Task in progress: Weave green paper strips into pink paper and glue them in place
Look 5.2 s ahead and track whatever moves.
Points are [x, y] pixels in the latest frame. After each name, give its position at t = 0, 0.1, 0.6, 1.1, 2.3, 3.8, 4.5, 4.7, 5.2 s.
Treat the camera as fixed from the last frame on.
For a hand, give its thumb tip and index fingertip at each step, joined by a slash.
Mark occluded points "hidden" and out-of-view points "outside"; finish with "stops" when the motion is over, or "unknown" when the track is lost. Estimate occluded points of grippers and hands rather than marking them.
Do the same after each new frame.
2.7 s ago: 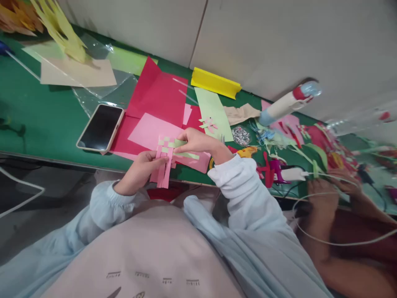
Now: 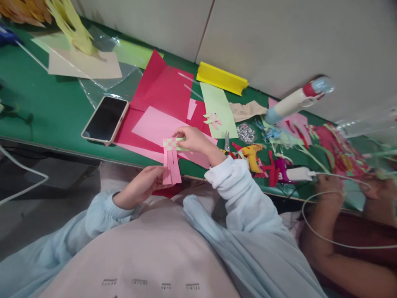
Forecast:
left hand: [170, 168]/[168, 176] [167, 169]/[165, 180] [165, 161]/[167, 153] [164, 162]/[167, 154] [164, 172]/[169, 164] [164, 158]/[170, 148] stops
right hand: [179, 143]/[172, 138] [179, 143]/[172, 139] [175, 143]/[171, 141] [167, 146]/[164, 142] [173, 160]/[172, 154] [169, 161]/[171, 152] [170, 161]/[174, 143] stops

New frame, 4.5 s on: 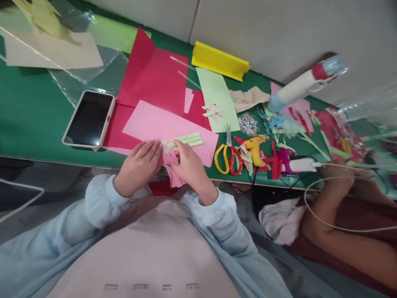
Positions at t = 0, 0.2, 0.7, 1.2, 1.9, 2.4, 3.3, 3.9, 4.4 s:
left hand: [160, 160]/[166, 147] [159, 160]/[166, 146] [159, 161]/[167, 146] [160, 160]/[168, 148] [160, 160]/[171, 147] [157, 149]/[169, 147] [161, 160]/[171, 148] stops
right hand: [168, 161]/[171, 141] [168, 161]/[170, 139] [168, 161]/[171, 143] [169, 161]/[171, 150] [169, 161]/[171, 150] [168, 161]/[170, 150] [171, 162]/[169, 150] [179, 188]/[179, 193] [165, 181]/[169, 181]

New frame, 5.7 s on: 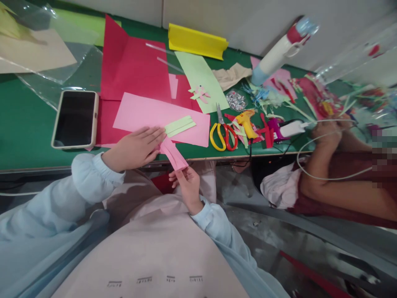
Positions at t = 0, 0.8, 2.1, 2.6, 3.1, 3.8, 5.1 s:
left hand: [160, 150]/[166, 136] [159, 150]/[166, 135] [159, 150]/[166, 135] [159, 151]/[167, 136] [162, 155]/[167, 137] [165, 160]/[167, 141] [148, 165]/[155, 152]
right hand: [176, 167]/[175, 171] [173, 168]/[173, 166] [180, 160]/[176, 166] [179, 159]/[176, 166] unknown

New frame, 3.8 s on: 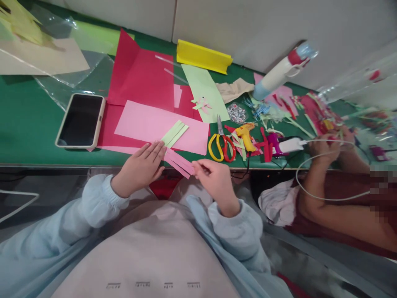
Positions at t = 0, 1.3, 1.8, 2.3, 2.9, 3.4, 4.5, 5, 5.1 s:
left hand: [163, 166]/[167, 148] [146, 170]/[154, 158] [152, 170]/[160, 158] stops
right hand: [191, 164]/[189, 170] [168, 168]/[165, 156] [168, 164]/[164, 155] [172, 153]/[165, 151] [171, 158]/[164, 157] [170, 159]/[163, 158] [176, 154]/[168, 148] stops

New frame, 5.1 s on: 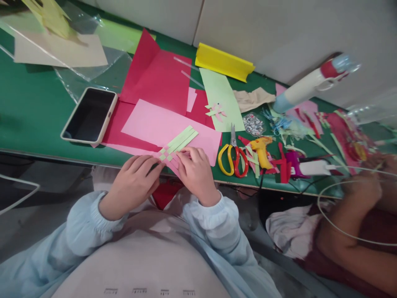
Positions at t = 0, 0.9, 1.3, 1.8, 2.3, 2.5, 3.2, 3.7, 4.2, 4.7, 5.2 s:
pink and green woven paper piece: [171, 154] [170, 153] [171, 153] [171, 153] [177, 150] [178, 156] [185, 156] [189, 174] stops
yellow hot glue gun: [262, 148] [262, 148] [262, 148] [262, 148] [262, 148] [262, 148] [262, 145] [269, 142] [240, 144] [253, 124] [259, 121]
red paper scrap strip: hidden hidden hidden hidden hidden hidden hidden hidden hidden [254, 125] [260, 141]
left hand: [156, 174]/[165, 164] [149, 169]/[162, 160] [148, 163]/[161, 153] [151, 158]/[163, 146] [168, 165]/[180, 152] [169, 164]/[180, 152] [184, 152]/[187, 148] [231, 154]/[230, 150] [233, 150]/[223, 152] [224, 114]/[225, 133] [219, 120]/[223, 134]
right hand: [181, 161]/[174, 155] [178, 164]/[171, 159] [178, 166]/[171, 160] [178, 166]/[171, 160] [178, 165]/[172, 159] [201, 157]/[193, 150] [261, 153]/[265, 150] [264, 152]/[270, 147] [237, 162]/[243, 159] [251, 143]/[247, 135] [261, 141]/[252, 134]

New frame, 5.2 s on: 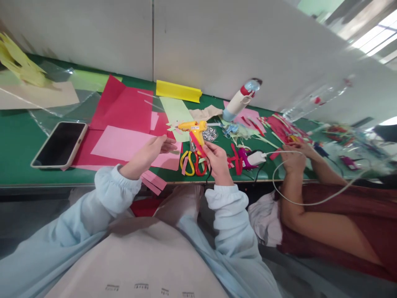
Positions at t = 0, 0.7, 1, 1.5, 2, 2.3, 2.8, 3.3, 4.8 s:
pink and green woven paper piece: [150, 178] [150, 178] [150, 178] [150, 178] [150, 178] [150, 178] [150, 178] [137, 168] [140, 168]
yellow hot glue gun: [196, 132] [199, 134] [201, 136] [180, 152] [155, 166] [152, 172] [178, 159] [173, 160] [172, 172]
red paper scrap strip: [197, 145] [178, 156] [182, 153] [174, 162] [174, 162] [174, 162] hidden hidden hidden
left hand: [167, 134]/[176, 144] [172, 162]/[174, 165] [177, 169]/[178, 170] [168, 149]/[172, 160] [151, 159]/[153, 166] [152, 169]/[155, 176] [124, 182]/[118, 201] [131, 177]/[123, 186] [117, 171]/[116, 174]
right hand: [202, 145]/[200, 141] [204, 148]/[202, 143] [206, 151]/[203, 146] [189, 168]/[187, 158] [174, 179]/[168, 165] [163, 182]/[161, 165] [176, 173]/[175, 173] [179, 168]/[175, 171] [174, 181]/[165, 181]

